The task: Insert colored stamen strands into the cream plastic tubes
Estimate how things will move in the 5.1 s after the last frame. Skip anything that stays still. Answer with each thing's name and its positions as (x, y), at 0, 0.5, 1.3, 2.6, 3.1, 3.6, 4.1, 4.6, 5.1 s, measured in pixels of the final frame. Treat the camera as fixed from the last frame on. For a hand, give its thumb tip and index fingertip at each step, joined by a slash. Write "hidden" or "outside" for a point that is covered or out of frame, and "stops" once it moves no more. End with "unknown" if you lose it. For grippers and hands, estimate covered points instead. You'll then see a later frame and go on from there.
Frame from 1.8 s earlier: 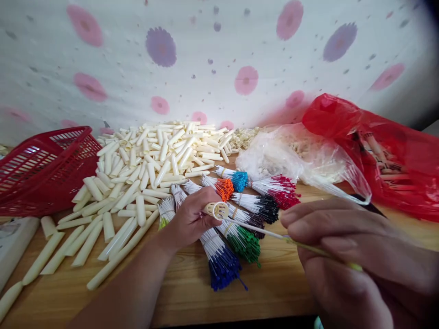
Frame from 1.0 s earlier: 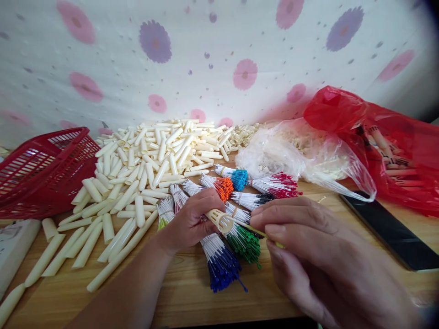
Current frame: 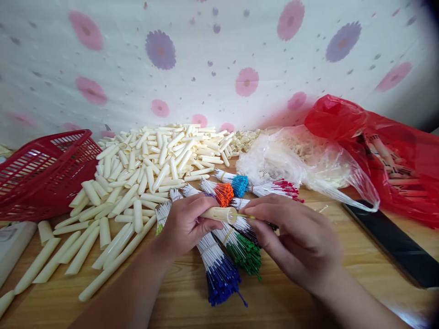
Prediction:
cream plastic tube: (222, 215) (224, 212) (225, 205) (222, 199) (146, 174) (171, 197) (141, 200) (170, 212) (179, 198)
yellow-tipped stamen strand: (246, 217) (235, 213) (233, 205) (227, 199) hidden hidden hidden hidden hidden
pink-tipped stamen strand: hidden hidden hidden hidden hidden hidden (178, 218) (189, 236) (203, 226)
left hand: (225, 227)/(219, 212) (221, 217)/(222, 204) (221, 210)/(217, 203) (217, 204)/(217, 197) (162, 174)/(162, 176) (170, 200)/(172, 200) (140, 200)/(147, 196) (190, 224)/(191, 228) (206, 210)/(202, 216)
right hand: (253, 222)/(243, 219) (243, 212)/(238, 217) (234, 206)/(237, 208) (232, 202)/(233, 205) (204, 221)/(198, 225) (179, 226)/(188, 224) (188, 226)/(188, 229) (187, 242)/(191, 242) (206, 230)/(202, 224)

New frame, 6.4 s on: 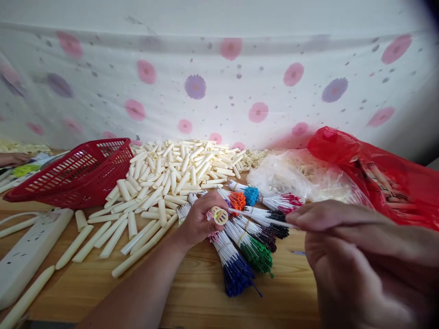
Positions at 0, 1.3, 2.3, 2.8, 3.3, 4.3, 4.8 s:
cream plastic tube: (219, 215) (226, 208) (223, 198) (191, 177) (212, 189) (225, 203) (225, 204)
pink-tipped stamen strand: hidden (237, 209) (231, 198) hidden hidden hidden hidden
left hand: (226, 228)/(232, 215) (228, 216)/(232, 205) (225, 201)/(222, 196) (202, 183)/(201, 183) (211, 198)/(213, 196) (233, 215)/(228, 220) (235, 211)/(230, 217)

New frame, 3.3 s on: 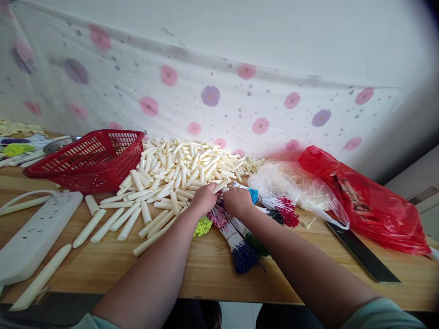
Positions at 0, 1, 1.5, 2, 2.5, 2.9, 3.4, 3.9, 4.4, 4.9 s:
cream plastic tube: (220, 186) (237, 197) (236, 198) (238, 209) (241, 212) (242, 212) (247, 201) (247, 200) (247, 198) (223, 188)
purple-tipped stamen strand: hidden (246, 205) (247, 203) (296, 218) (278, 207) (277, 209) (261, 201) (258, 200) (253, 199) hidden
left hand: (220, 194)/(221, 193) (244, 207)/(238, 212) (246, 204)/(240, 209) (248, 207)/(243, 211) (247, 206)/(243, 214) (248, 207)/(243, 215) (248, 203)/(247, 198) (247, 201)/(242, 199) (244, 198)/(242, 199) (234, 191)/(229, 196)
right hand: (227, 198)/(227, 200) (250, 205)/(245, 197) (253, 198)/(253, 202) (304, 229)/(303, 223) (284, 214)/(284, 210) (283, 219)/(285, 208) (266, 205)/(260, 200) (262, 202)/(261, 201) (265, 199)/(263, 199) (311, 233)/(305, 230)

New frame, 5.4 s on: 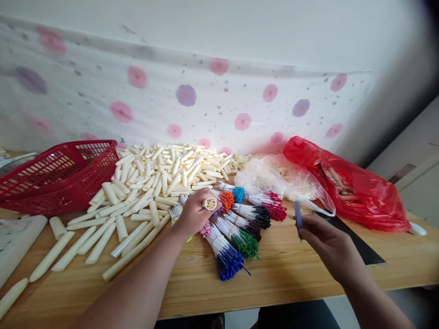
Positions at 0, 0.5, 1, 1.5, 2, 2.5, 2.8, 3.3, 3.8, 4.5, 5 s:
metal tweezers: (298, 219) (257, 196) (256, 199) (257, 198) (261, 199) (257, 199) (256, 198) (259, 199) (261, 198) (259, 198) (263, 198)
right hand: (297, 229)/(292, 221) (240, 205)/(240, 199) (238, 207)/(236, 202) (236, 207)/(237, 200) (239, 209)/(240, 200) (237, 209)/(238, 200) (236, 207)/(237, 197) (238, 207)/(240, 199) (239, 207)/(241, 198) (238, 205)/(239, 199) (240, 206)/(242, 198)

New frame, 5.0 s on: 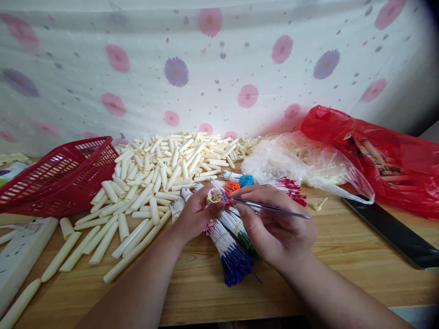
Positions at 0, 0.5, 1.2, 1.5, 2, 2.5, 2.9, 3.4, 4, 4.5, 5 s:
cream plastic tube: (215, 196) (216, 199) (216, 199) (217, 200) (218, 199) (216, 199) (218, 199) (197, 186) (210, 185) (209, 189) (209, 193)
orange-tipped stamen strand: hidden hidden hidden hidden hidden hidden hidden hidden hidden (236, 187) (222, 199)
metal tweezers: (270, 207) (267, 208) (275, 208) (271, 205) (265, 201) (268, 204) (273, 205) (293, 244) stops
left hand: (225, 202)/(224, 203) (226, 203)/(226, 206) (227, 204)/(220, 211) (227, 204)/(218, 211) (222, 199)/(220, 203) (224, 201)/(222, 207) (226, 204)/(224, 207) (210, 190)/(208, 198) (215, 192)/(218, 186) (215, 193)/(219, 189) (219, 197)/(220, 199)
right hand: (240, 209)/(239, 202) (239, 209)/(238, 202) (244, 210)/(244, 202) (241, 209)/(242, 198) (239, 205)/(239, 199) (240, 208)/(242, 198) (246, 208)/(248, 199) (315, 251)/(299, 246) (226, 188)/(229, 185) (245, 192)/(246, 198) (227, 202)/(224, 196)

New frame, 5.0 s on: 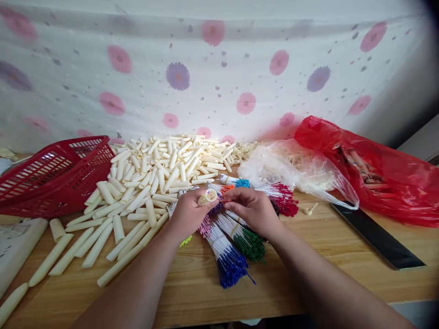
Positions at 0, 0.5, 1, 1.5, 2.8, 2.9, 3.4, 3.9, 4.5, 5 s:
cream plastic tube: (209, 196) (201, 193) (204, 207) (211, 211) (222, 199) (222, 201) (220, 197) (199, 184) (196, 199) (198, 200)
orange-tipped stamen strand: (221, 203) (222, 200) (256, 222) (241, 219) (231, 198) (230, 201) (230, 197) hidden hidden hidden
left hand: (218, 201)/(219, 202) (221, 199)/(221, 205) (222, 201)/(220, 205) (224, 205)/(220, 212) (220, 203)/(223, 194) (220, 205)/(224, 195) (218, 200)/(218, 191) (204, 187)/(207, 185) (209, 195)/(205, 202) (210, 196)/(206, 203)
right hand: (226, 206)/(223, 200) (225, 202)/(222, 200) (285, 237)/(286, 230) (259, 230)/(253, 228) (237, 200)/(233, 201) (237, 202)/(236, 204) (236, 197)/(234, 203) (259, 174)/(253, 173) (234, 185)/(235, 179) (232, 185)/(234, 181)

